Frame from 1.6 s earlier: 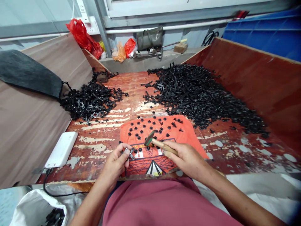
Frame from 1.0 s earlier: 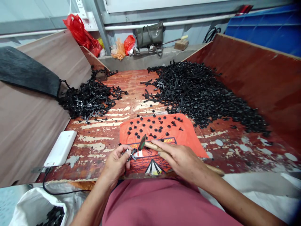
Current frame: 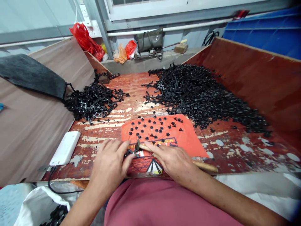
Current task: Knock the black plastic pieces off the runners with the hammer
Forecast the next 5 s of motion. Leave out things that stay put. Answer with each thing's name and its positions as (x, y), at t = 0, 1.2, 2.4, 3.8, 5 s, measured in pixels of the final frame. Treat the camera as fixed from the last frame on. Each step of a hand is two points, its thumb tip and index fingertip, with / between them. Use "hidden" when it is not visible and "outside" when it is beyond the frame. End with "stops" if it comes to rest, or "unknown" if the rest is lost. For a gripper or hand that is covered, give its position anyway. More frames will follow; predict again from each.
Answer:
green-headed hammer with wooden handle: (154, 151) (150, 140) (149, 141) (164, 146) (156, 149)
black plastic runner: (130, 152) (143, 147) (142, 154) (137, 150) (135, 149)
left hand: (131, 154)/(131, 146) (149, 152)/(144, 150) (146, 151)/(140, 147) (140, 145)/(137, 150) (136, 148)/(137, 147)
right hand: (155, 154)/(144, 143) (149, 145)/(153, 147) (152, 148)/(154, 149) (164, 147)/(155, 143) (161, 153)/(152, 141)

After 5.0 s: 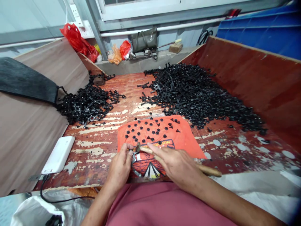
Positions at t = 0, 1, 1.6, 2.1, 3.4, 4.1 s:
green-headed hammer with wooden handle: (153, 153) (165, 143) (156, 139) (138, 138) (188, 142) (185, 142)
black plastic runner: (132, 153) (117, 134) (118, 134) (116, 134) hidden hidden
left hand: (132, 151)/(134, 150) (123, 132)/(117, 131) (120, 133)/(120, 132) (121, 134)/(120, 132) (115, 92)/(114, 88) (145, 94)/(145, 88)
right hand: (158, 156)/(148, 144) (167, 146)/(158, 134) (158, 141)/(148, 132) (141, 140)/(131, 130) (188, 144)/(181, 131) (187, 144)/(178, 134)

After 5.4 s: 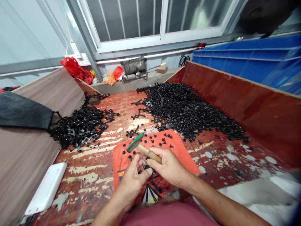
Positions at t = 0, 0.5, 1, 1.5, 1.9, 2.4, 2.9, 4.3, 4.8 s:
green-headed hammer with wooden handle: (151, 154) (151, 148) (151, 152) (143, 152) (150, 145) (166, 153) (160, 155) (138, 145) (153, 146)
black plastic runner: (146, 169) (129, 164) (120, 156) (134, 174) (113, 159) (115, 160) (114, 160) (113, 151) (115, 139)
left hand: (154, 168)/(149, 156) (131, 160)/(125, 146) (126, 159)/(122, 144) (130, 173)/(133, 158) (120, 155)/(116, 158) (120, 152)/(116, 157) (122, 153)/(118, 158) (116, 148)/(114, 151) (122, 140)/(116, 137)
right hand: (149, 163)/(146, 162) (146, 149)/(143, 149) (147, 159)/(145, 158) (141, 163)/(139, 161) (147, 152)/(146, 152) (164, 158)/(159, 151) (160, 159)/(154, 157) (141, 147)/(132, 135) (154, 148)/(145, 138)

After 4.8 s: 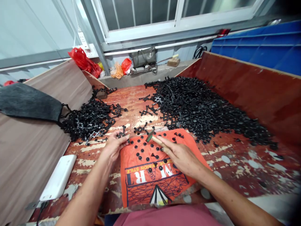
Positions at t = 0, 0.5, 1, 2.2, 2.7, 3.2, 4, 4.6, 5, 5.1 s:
green-headed hammer with wooden handle: (164, 145) (159, 145) (159, 146) (152, 144) (146, 143) (144, 141) (145, 128) (145, 129) (145, 133) (144, 136)
black plastic runner: (122, 134) (120, 133) (123, 135) (121, 135) (121, 135) (121, 135) (130, 132) (135, 150) (136, 153) (135, 156)
left hand: (130, 136)/(123, 133) (131, 135)/(122, 132) (131, 136)/(123, 134) (131, 137)/(122, 133) (130, 135)/(123, 133) (130, 136)/(124, 134) (128, 132)/(127, 127) (131, 147)/(121, 130) (135, 152)/(119, 134) (137, 155)/(118, 136)
right hand: (164, 147)/(155, 136) (161, 147)/(151, 136) (160, 147)/(150, 138) (153, 145)/(143, 136) (146, 145)/(140, 135) (143, 142)/(136, 133) (138, 134)/(137, 128) (142, 141)/(138, 138) (146, 144)/(136, 136) (145, 144)/(136, 136)

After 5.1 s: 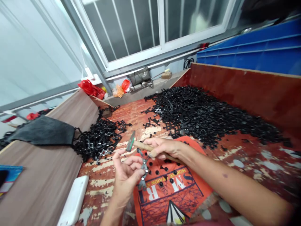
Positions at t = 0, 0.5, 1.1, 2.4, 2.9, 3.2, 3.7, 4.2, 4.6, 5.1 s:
green-headed hammer with wooden handle: (150, 149) (154, 149) (155, 152) (169, 157) (168, 159) (160, 155) (157, 158) (172, 153) (171, 153) (159, 151)
black plastic runner: (143, 169) (146, 157) (143, 161) (140, 160) (140, 160) (140, 160) (140, 160) (139, 148) stops
left hand: (145, 168)/(126, 152) (147, 161)/(138, 145) (154, 168)/(138, 145) (144, 158)/(139, 158) (144, 158)/(139, 158) (143, 158)/(139, 158) (142, 157)/(138, 157) (144, 149)/(138, 148) (145, 150)/(137, 149) (145, 150)/(136, 150)
right hand: (151, 157)/(142, 149) (145, 150)/(142, 144) (144, 152)/(140, 146) (168, 164)/(167, 165) (167, 161)/(163, 164) (162, 158)/(152, 147) (157, 161)/(147, 151) (172, 154)/(162, 144) (171, 154)/(160, 145) (158, 154)/(150, 144)

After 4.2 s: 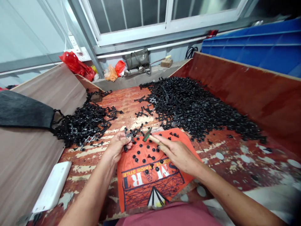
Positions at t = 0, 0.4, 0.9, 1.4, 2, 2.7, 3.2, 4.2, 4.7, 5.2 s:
green-headed hammer with wooden handle: (161, 144) (160, 144) (148, 142) (152, 139) (152, 142) (149, 142) (148, 137) (174, 148) stops
black plastic runner: (137, 131) (137, 131) (137, 131) (137, 131) (137, 131) (137, 131) (138, 130) (141, 129) (132, 129) (135, 139)
left hand: (132, 139)/(126, 137) (134, 140)/(126, 139) (133, 139)/(125, 139) (132, 139)/(125, 139) (134, 140)/(126, 139) (133, 140)/(126, 141) (133, 140)/(126, 141) (142, 126)/(139, 127) (129, 125)/(130, 133) (133, 137)/(133, 145)
right hand: (161, 145)/(152, 135) (160, 145)/(150, 136) (147, 145)/(140, 134) (152, 140)/(143, 132) (150, 143)/(141, 133) (149, 144)/(141, 134) (148, 142)/(139, 132) (173, 148)/(164, 138) stops

